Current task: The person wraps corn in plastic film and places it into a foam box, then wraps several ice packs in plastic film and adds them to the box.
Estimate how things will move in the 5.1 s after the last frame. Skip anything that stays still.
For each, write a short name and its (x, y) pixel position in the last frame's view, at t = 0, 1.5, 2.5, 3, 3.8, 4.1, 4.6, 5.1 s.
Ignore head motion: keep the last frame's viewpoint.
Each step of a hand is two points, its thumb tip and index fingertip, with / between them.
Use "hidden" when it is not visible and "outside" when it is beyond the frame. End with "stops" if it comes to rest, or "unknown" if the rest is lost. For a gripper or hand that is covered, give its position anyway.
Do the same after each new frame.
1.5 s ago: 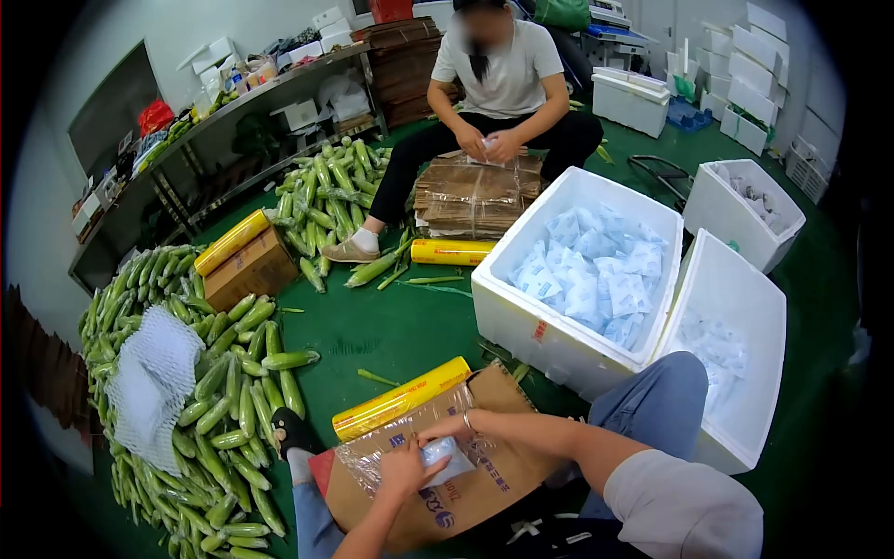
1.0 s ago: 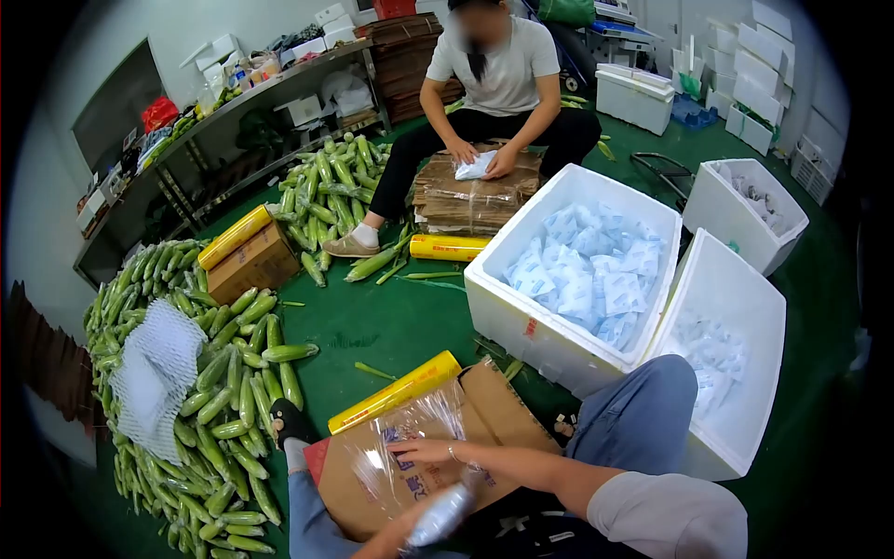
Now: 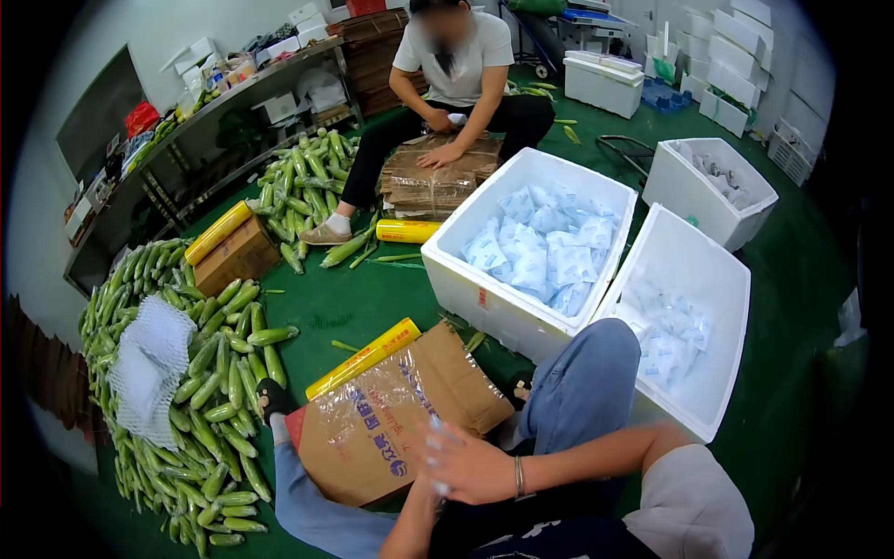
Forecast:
white-blue ice pack: hidden hidden (343, 382) (352, 384) (365, 421) (388, 452) (391, 432) (458, 517)
left hand: (423, 427)/(456, 421) (420, 417)/(419, 413) (335, 437)/(328, 443) (355, 399)/(340, 371) (362, 399)/(358, 413) (387, 424)/(381, 416) (383, 412)/(377, 408) (452, 492)/(476, 502)
right hand: (438, 480)/(429, 457) (607, 272)/(620, 251) (375, 401)/(347, 364) (364, 393)/(343, 369) (392, 425)/(376, 398) (414, 452)/(395, 427) (356, 405)/(366, 417) (386, 443)/(377, 432)

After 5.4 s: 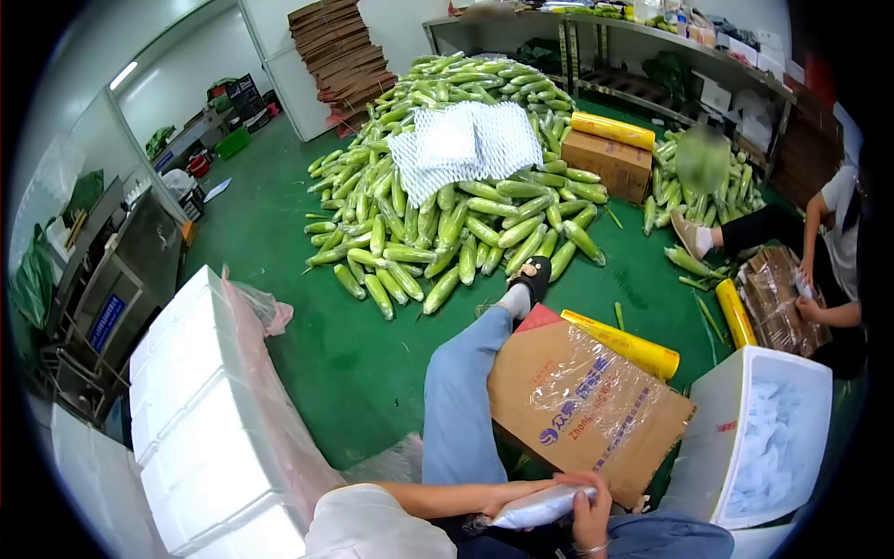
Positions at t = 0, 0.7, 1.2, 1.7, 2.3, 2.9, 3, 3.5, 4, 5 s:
white-blue ice pack: (539, 506) (597, 505) (572, 524) outside hidden hidden hidden hidden hidden hidden
flattened printed cardboard box: (587, 402) (587, 402) (587, 402) (587, 402) (594, 408) (581, 410) (578, 412) (576, 406) (584, 404) (621, 409)
left hand: (556, 482)/(562, 508) (592, 477)/(593, 491) (591, 500)/(576, 520) outside/(698, 539) (527, 370)/(524, 357) (500, 370)/(485, 351) (500, 375)/(484, 362) (508, 259)/(510, 252) (521, 304)/(506, 308) (546, 411)/(539, 389)
right hand: (596, 487)/(575, 489) (569, 526)/(602, 505) (597, 523)/(605, 521) outside (769, 493)/(776, 484) (701, 385)/(702, 396) (694, 379)/(694, 391) (667, 357)/(659, 364) (656, 370)/(661, 376) (787, 444)/(780, 435)

